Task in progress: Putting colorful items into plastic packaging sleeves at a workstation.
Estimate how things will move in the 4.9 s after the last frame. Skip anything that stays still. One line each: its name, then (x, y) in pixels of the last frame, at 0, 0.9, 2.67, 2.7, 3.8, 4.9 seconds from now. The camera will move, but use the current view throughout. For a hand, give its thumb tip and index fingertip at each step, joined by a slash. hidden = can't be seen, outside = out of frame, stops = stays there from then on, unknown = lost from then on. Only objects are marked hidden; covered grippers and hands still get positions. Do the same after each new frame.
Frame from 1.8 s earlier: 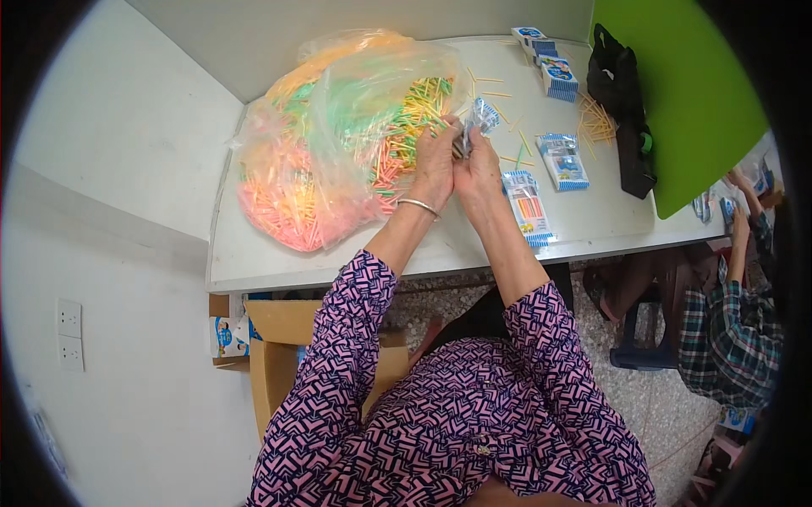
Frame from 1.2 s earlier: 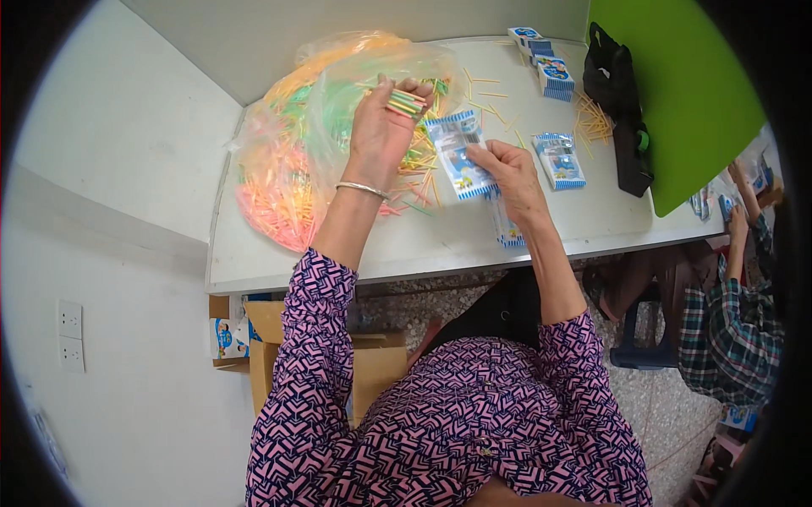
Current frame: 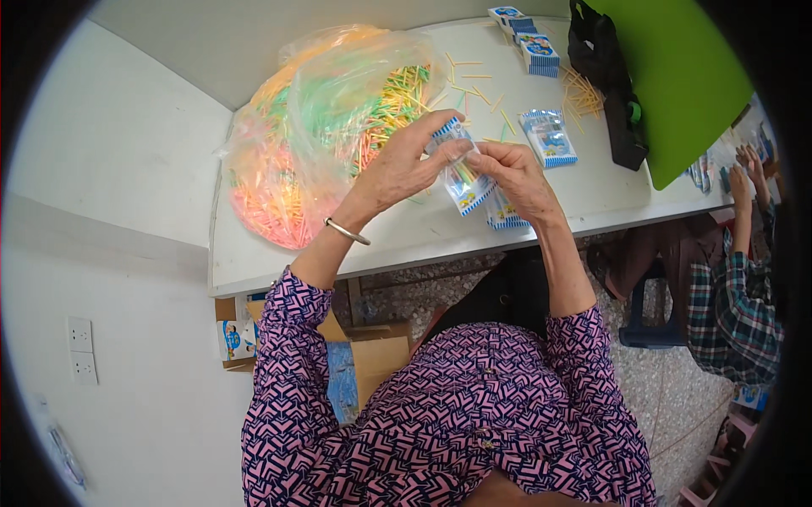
blue and clear packaging sleeve: (462, 167) (513, 171) hidden hidden hidden hidden
bunch of multicolored sticks: (464, 172) (514, 179) hidden hidden hidden hidden
stack of filled blue sleeves: (505, 208) (505, 208) (495, 180) (493, 180) (317, 414) hidden
left hand: (463, 143)/(457, 120) (526, 160)/(525, 141) (496, 214)/(477, 156) (496, 214)/(476, 156) (323, 415)/(310, 408) (390, 311)/(374, 302)
right hand: (472, 160)/(459, 157) (556, 171)/(548, 167) (497, 215)/(506, 163) (497, 217)/(505, 165) (529, 172)/(523, 142) (562, 149)/(571, 137)

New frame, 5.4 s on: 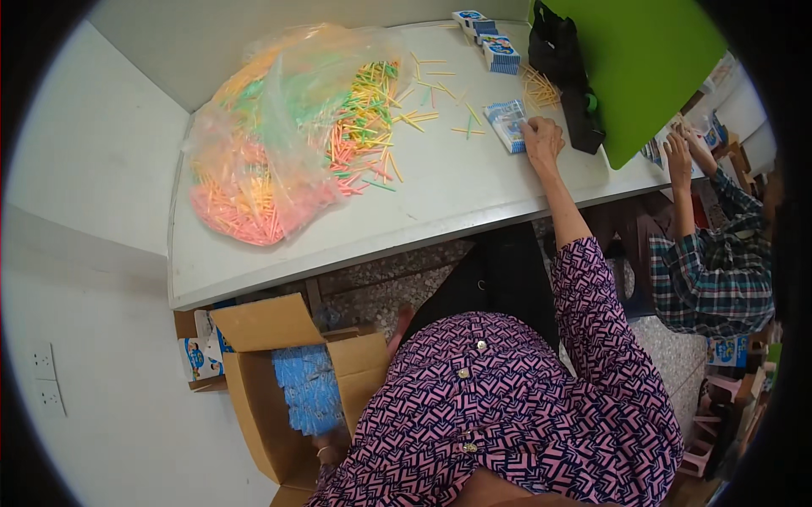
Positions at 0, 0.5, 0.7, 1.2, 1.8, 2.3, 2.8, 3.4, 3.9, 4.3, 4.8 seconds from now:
large clear plastic bag of colorful sticks: (294, 133) (294, 133) (294, 133) (294, 133) (297, 125) (312, 115) (303, 117) (311, 113) stops
blue and clear packaging sleeve: (507, 125) (463, 158) (457, 185) (449, 196) (447, 189) (447, 192) (448, 192) (445, 194) (445, 195) (445, 192) (451, 80)
left hand: (320, 407)/(305, 401) (380, 230)/(361, 199) (441, 177)/(436, 160) (431, 178)/(429, 172) (284, 126)/(279, 102) (335, 118)/(339, 115) (294, 99)/(293, 82) (319, 97)/(319, 90) (315, 106)/(318, 100) (319, 98)/(322, 92) (425, 117)/(427, 125)
right hand: (520, 125)/(529, 122) (484, 153)/(486, 142) (469, 179)/(471, 161) (457, 188)/(457, 191) (459, 182)/(458, 187) (461, 184)/(461, 189) (461, 184)/(462, 189) (460, 186)/(461, 189) (459, 187)/(459, 191) (458, 184)/(460, 191) (460, 84)/(462, 98)

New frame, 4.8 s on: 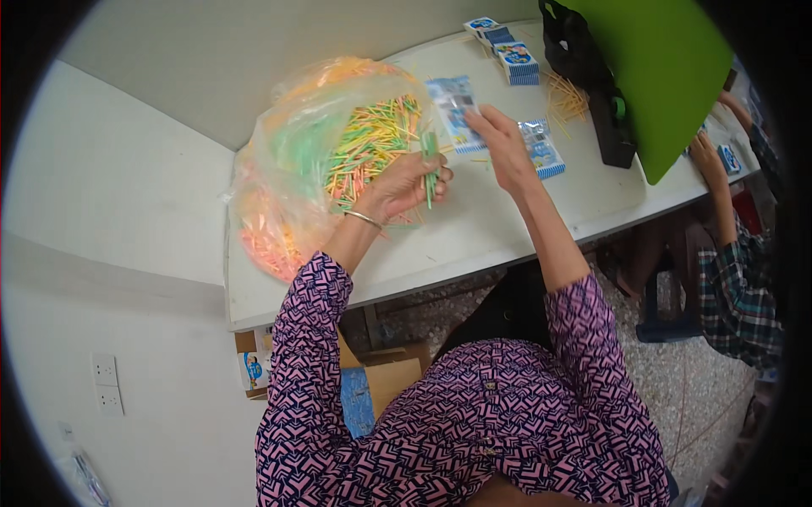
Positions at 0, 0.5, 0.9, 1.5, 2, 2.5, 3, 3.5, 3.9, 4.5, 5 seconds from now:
blue and clear packaging sleeve: (457, 114) (440, 128) (464, 171) (480, 183) (478, 186) (497, 186) (492, 195) (491, 199) (501, 193) (497, 198) (497, 203)
bunch of green sticks: (430, 167) (446, 185) (402, 126) (443, 143) (482, 193) (495, 193) (490, 202) (487, 213) stops
single green stick: hidden hidden (439, 214) (439, 214) (439, 214) (439, 214) (440, 147) (478, 180) hidden hidden hidden
left hand: (437, 156)/(442, 163) (460, 162)/(464, 164) (407, 108)/(426, 117) (451, 135)/(470, 145) (479, 178)/(480, 159) (441, 205)/(448, 187) (444, 158)/(440, 136) (478, 182)/(480, 164) (489, 195)/(480, 165) (496, 200)/(489, 173) (487, 187)/(478, 165)
right hand: (469, 115)/(472, 131) (455, 134)/(457, 143) (480, 173)/(489, 187) (491, 189)/(483, 194) (492, 192)/(488, 197) (500, 195)/(494, 196) (501, 204)/(502, 215) (495, 211)/(484, 209) (498, 203)/(487, 200) (521, 183)/(524, 179) (550, 145)/(555, 144)

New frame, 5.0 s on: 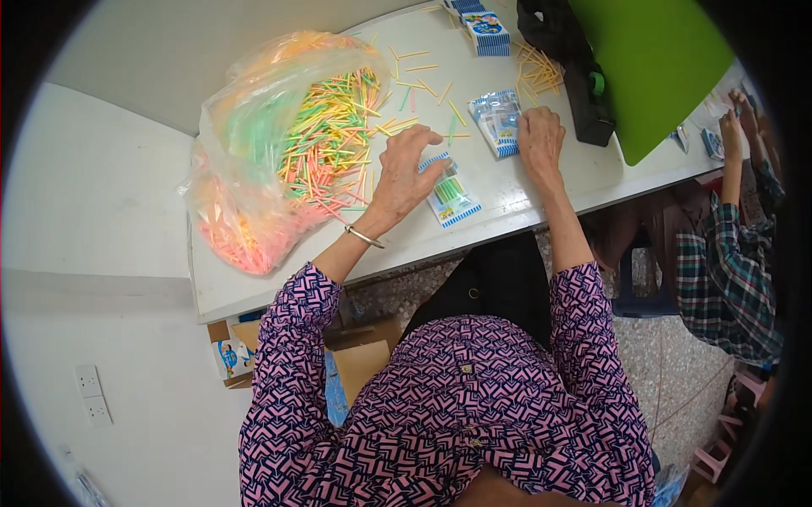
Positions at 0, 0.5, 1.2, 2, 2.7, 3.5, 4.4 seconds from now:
blue and clear packaging sleeve: (449, 191) (432, 203) stops
blue and clear packaging sleeve: (497, 123) (440, 159) (427, 178) (426, 182) (411, 76) (409, 117) (422, 160)
bunch of yellow and green sticks: hidden hidden hidden hidden (367, 138) (369, 126) (377, 108)
left hand: (447, 165)/(437, 142) (441, 151)/(439, 145) (354, 124)/(352, 118) (312, 123)/(310, 118) (368, 122)/(375, 131) (366, 105)/(381, 111) (384, 99)/(408, 103)
right hand: (518, 119)/(523, 118) (461, 154)/(462, 144) (448, 174)/(451, 181) (443, 178)/(457, 186) (429, 83)/(431, 97) (430, 118)/(442, 133) (442, 159)/(433, 166)

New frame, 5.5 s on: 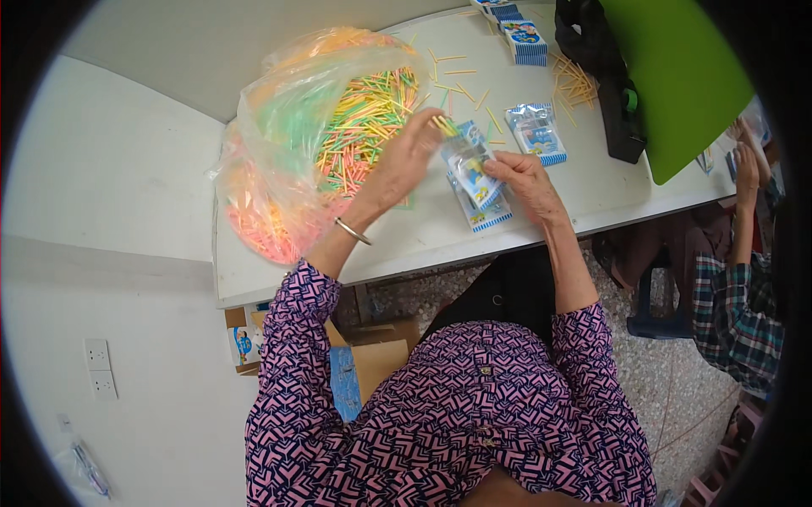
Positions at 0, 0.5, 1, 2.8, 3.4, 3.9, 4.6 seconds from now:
blue and clear packaging sleeve: (472, 165) (502, 151) (489, 161) (476, 183) (477, 200) (455, 207) (449, 210)
bunch of yellow and green sticks: (448, 128) (501, 145) (487, 156) (475, 192) (478, 210) (456, 209) (452, 208)
blue and clear packaging sleeve: (535, 133) (535, 133) (535, 133) (535, 133) (535, 133) (534, 133) (480, 179)
left hand: (437, 129)/(441, 118) (414, 196)/(392, 190) (401, 177)/(396, 173) (471, 170)/(472, 134) (474, 195)/(475, 172) (465, 186)/(457, 157) (472, 153)/(471, 150)
right hand: (487, 168)/(474, 167) (522, 154)/(510, 145) (506, 163)/(495, 159) (480, 189)/(471, 185) (476, 200)/(472, 205) (544, 135)/(555, 129) (492, 169)/(489, 164)

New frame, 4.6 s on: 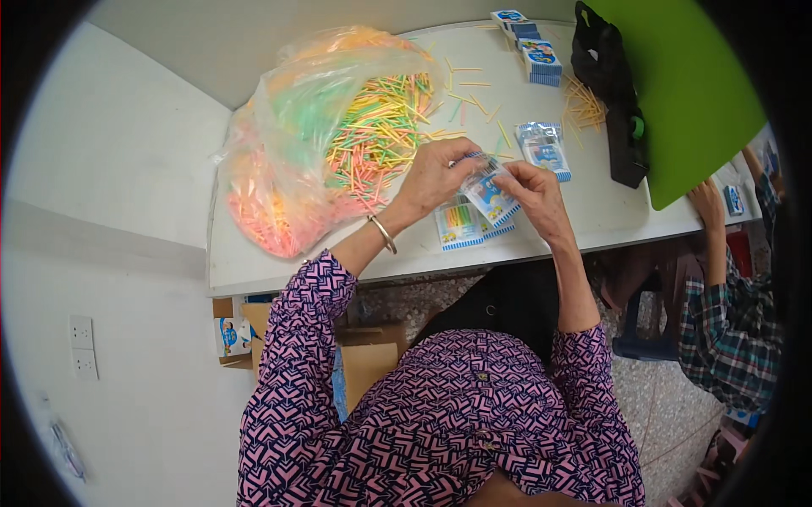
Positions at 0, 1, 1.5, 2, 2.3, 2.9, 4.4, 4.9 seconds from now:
blue and clear packaging sleeve: (490, 190) (478, 193) (489, 165) (476, 118) (470, 120) (472, 144) (484, 187) (467, 187)
bunch of yellow sticks: hidden hidden hidden (437, 131) (432, 130) (414, 119) (454, 138) (468, 195)
left hand: (481, 165)/(481, 162) (382, 113)/(378, 107) (372, 91)/(365, 92) (450, 122)/(452, 116) (444, 121)/(447, 116) (415, 116)/(407, 119) (464, 141)/(480, 145) (470, 174)/(471, 157)
right hand: (499, 182)/(495, 177) (493, 190)/(491, 197) (501, 169)/(494, 176) (474, 128)/(459, 123) (473, 127)/(466, 127) (486, 143)/(482, 150) (492, 183)/(493, 198) (496, 183)/(487, 178)

